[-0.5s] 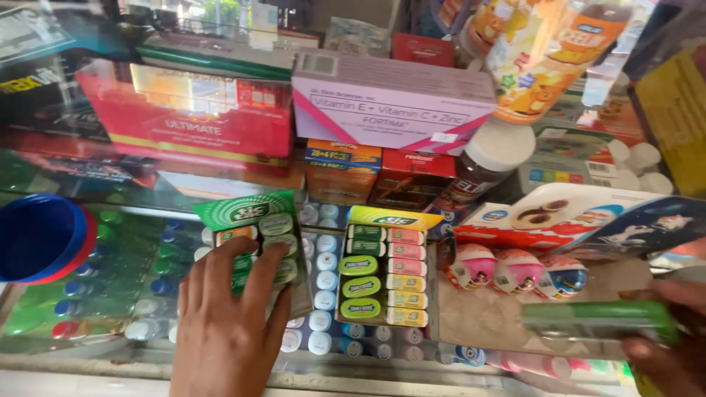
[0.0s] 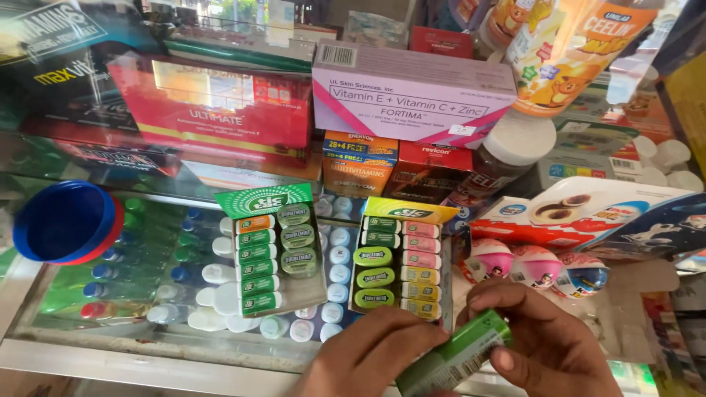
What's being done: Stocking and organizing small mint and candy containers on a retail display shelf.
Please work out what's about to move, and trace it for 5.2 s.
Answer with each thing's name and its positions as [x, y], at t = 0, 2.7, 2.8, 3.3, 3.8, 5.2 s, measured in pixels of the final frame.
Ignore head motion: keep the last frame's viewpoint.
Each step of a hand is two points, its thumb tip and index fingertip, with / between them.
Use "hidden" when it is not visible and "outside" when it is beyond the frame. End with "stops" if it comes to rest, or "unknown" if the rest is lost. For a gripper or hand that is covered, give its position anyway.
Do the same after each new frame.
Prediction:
green Doublemint mint tin: [455, 355] [264, 322] stops
left hand: [425, 384]/[438, 342] outside outside [376, 354]/[369, 307] [390, 341]/[367, 303] outside
right hand: [496, 355]/[479, 305] outside/[394, 386] [378, 347]/[367, 321] [374, 287]/[360, 261] [347, 279]/[352, 258] [444, 316]/[439, 296]

